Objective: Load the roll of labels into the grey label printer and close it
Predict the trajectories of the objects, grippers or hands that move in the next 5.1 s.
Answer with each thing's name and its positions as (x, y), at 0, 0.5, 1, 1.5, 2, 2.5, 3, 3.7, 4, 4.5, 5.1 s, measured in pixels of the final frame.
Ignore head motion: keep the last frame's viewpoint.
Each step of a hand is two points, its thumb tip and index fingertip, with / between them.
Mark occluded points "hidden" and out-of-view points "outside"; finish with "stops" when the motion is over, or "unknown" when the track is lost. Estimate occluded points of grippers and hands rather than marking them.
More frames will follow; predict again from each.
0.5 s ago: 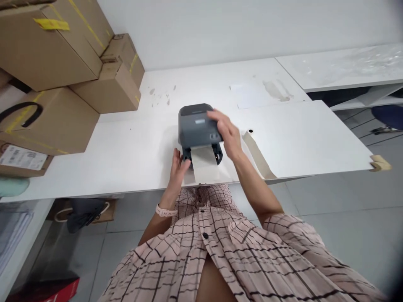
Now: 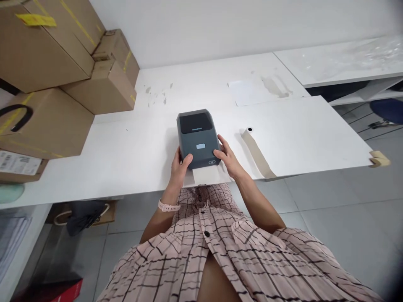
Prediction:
grey label printer with hinged lid: (198, 140) (199, 141) (198, 141) (198, 141) (199, 140) (197, 124) (193, 114) stops
large white label roll: (196, 135) (196, 135) (196, 135) (196, 135) (196, 135) (196, 135) (196, 135) (196, 137) (234, 118) (226, 124) (226, 124)
small white label roll with black core: (248, 132) (248, 132) (248, 132) (248, 132) (248, 132) (248, 132) (248, 132) (248, 132) (248, 132) (248, 132) (211, 134)
left hand: (192, 154)/(186, 143) (194, 173)/(195, 177) (202, 176)/(199, 187) (180, 152)/(179, 141) (180, 157)/(177, 146) (172, 123)/(162, 111) (184, 143)/(182, 137) (183, 143)/(186, 140) stops
right hand: (213, 150)/(217, 134) (214, 150)/(216, 136) (211, 155)/(211, 136) (215, 153)/(215, 135) (222, 151)/(218, 138) (221, 106)/(220, 84) (196, 72)/(208, 38) (200, 146)/(180, 119) (233, 131)/(223, 108) (242, 124)/(237, 105) (212, 143)/(203, 131)

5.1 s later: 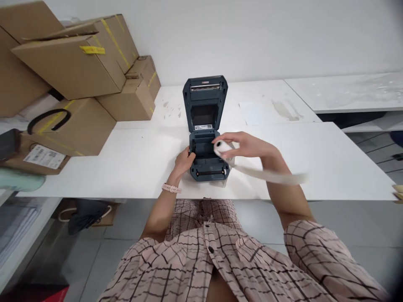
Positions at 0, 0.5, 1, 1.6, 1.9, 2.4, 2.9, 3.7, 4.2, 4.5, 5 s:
grey label printer with hinged lid: (207, 129) (207, 129) (207, 129) (207, 129) (207, 129) (207, 129) (209, 148) (208, 152) (207, 152) (207, 152) (209, 147)
small white label roll with black core: (222, 148) (204, 154) stops
left hand: (192, 154)/(196, 150) (195, 153)/(196, 148) (196, 153)/(196, 146) (200, 152)/(195, 144) (201, 151)/(195, 144) (201, 156)/(196, 149) (180, 163)/(183, 156) (200, 174)/(189, 164) (215, 184)/(212, 192) (192, 174)/(193, 180) (182, 144)/(181, 131)
right hand: (222, 157)/(214, 145) (208, 158)/(200, 155) (212, 180)/(202, 172) (217, 182)/(208, 175) (217, 181)/(209, 173) (236, 130)/(231, 111) (233, 131)/(220, 120) (219, 165)/(212, 152) (218, 166)/(210, 159) (208, 171)/(206, 161) (240, 145)/(240, 122)

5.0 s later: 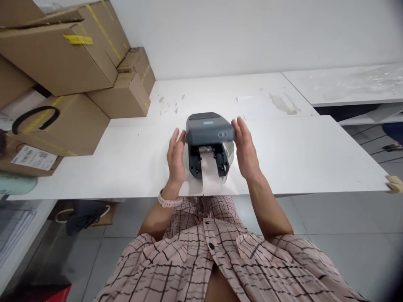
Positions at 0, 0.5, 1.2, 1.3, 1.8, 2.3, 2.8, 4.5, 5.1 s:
grey label printer with hinged lid: (208, 143) (204, 126) (205, 124) (205, 124) (205, 124) (205, 124) (205, 124) (205, 124) (208, 145)
large white label roll: (235, 135) (235, 135) (235, 135) (235, 135) (235, 135) (235, 135) (222, 124) (205, 144) (205, 144)
small white label roll with black core: (205, 150) (205, 150) (203, 151) (204, 150) (259, 145) (255, 146) stops
left hand: (181, 140)/(179, 127) (200, 149)/(189, 132) (193, 152)/(184, 134) (193, 151)/(184, 134) (193, 151)/(183, 134) (194, 152)/(185, 133) (194, 151)/(187, 134) (202, 162)/(191, 149) (200, 171)/(183, 157)
right hand: (240, 140)/(240, 116) (217, 92)/(227, 66) (203, 150)/(196, 149) (206, 154)/(195, 149) (254, 151)/(252, 143) (242, 140)/(239, 122) (222, 133)/(213, 118) (237, 106)/(231, 91) (231, 137)/(219, 122)

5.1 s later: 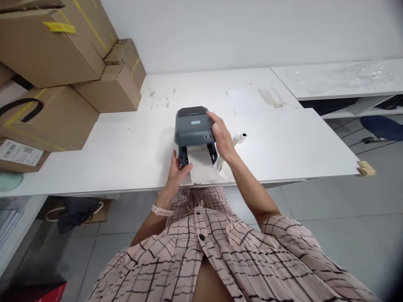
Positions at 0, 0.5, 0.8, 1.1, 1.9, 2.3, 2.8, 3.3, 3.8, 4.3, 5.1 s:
grey label printer with hinged lid: (196, 136) (196, 139) (196, 140) (196, 140) (195, 140) (195, 140) (195, 140) (196, 141) (196, 132) (192, 115) (191, 115)
large white label roll: (193, 135) (193, 135) (193, 135) (193, 135) (193, 135) (193, 135) (193, 135) (193, 135) (193, 135) (193, 135) (203, 130)
left hand: (189, 161)/(173, 149) (186, 148)/(174, 144) (187, 150)/(177, 144) (187, 150)/(178, 144) (199, 172)/(193, 180) (179, 154)/(177, 147) (177, 153)/(176, 144) (178, 159)/(175, 147) (168, 136)/(172, 124) (184, 141)/(180, 133) (182, 143)/(183, 137)
right hand: (215, 125)/(205, 112) (210, 150)/(216, 135) (210, 151)/(216, 139) (210, 152)/(216, 139) (199, 159)/(197, 141) (193, 156)/(194, 144) (201, 152)/(206, 130) (216, 152)/(216, 142) (223, 130)/(219, 116) (198, 88)/(207, 69) (206, 142)/(190, 113)

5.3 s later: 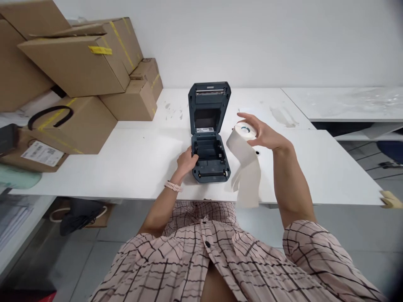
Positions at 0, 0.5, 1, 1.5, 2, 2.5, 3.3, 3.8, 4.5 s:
grey label printer with hinged lid: (209, 133) (209, 133) (209, 133) (209, 133) (209, 133) (209, 133) (212, 144) (210, 155) (210, 154)
large white label roll: (244, 134) (237, 141) stops
small white label roll with black core: (256, 154) (256, 154) (253, 151) (204, 154) (208, 156) stops
right hand: (241, 145)/(236, 115) (237, 146)/(237, 125) (245, 157)/(239, 149) (205, 157)/(200, 152) (210, 176)/(204, 171) (211, 178)/(205, 172) (237, 120)/(227, 109) (225, 175)/(223, 159) (226, 173)/(221, 160)

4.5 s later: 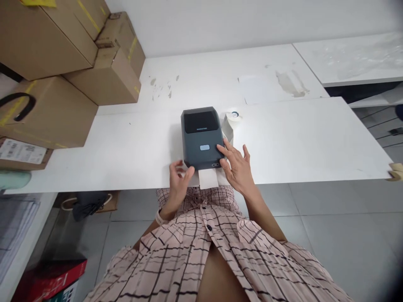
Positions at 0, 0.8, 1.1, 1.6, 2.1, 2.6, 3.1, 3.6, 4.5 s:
grey label printer with hinged lid: (203, 138) (203, 138) (204, 136) (200, 115) (198, 112) stops
large white label roll: (234, 119) (234, 119) (234, 119) (234, 119) (234, 119) (234, 119) (234, 119) (234, 119) (204, 122)
small white label roll with black core: (200, 140) (200, 140) (200, 140) (200, 140) (201, 138) (201, 141) (252, 146) (251, 130) (251, 130)
left hand: (192, 165)/(184, 160) (181, 160)/(183, 165) (176, 144)/(175, 134) (194, 136)/(185, 123) (193, 139)/(183, 123) (187, 141)/(176, 121) stops
right hand: (220, 159)/(215, 145) (202, 159)/(198, 154) (233, 143)/(230, 126) (227, 69)/(222, 50) (203, 125)/(196, 125) (201, 140)/(194, 141) (255, 152)/(244, 142) (256, 134)/(249, 120) (207, 133)/(199, 113)

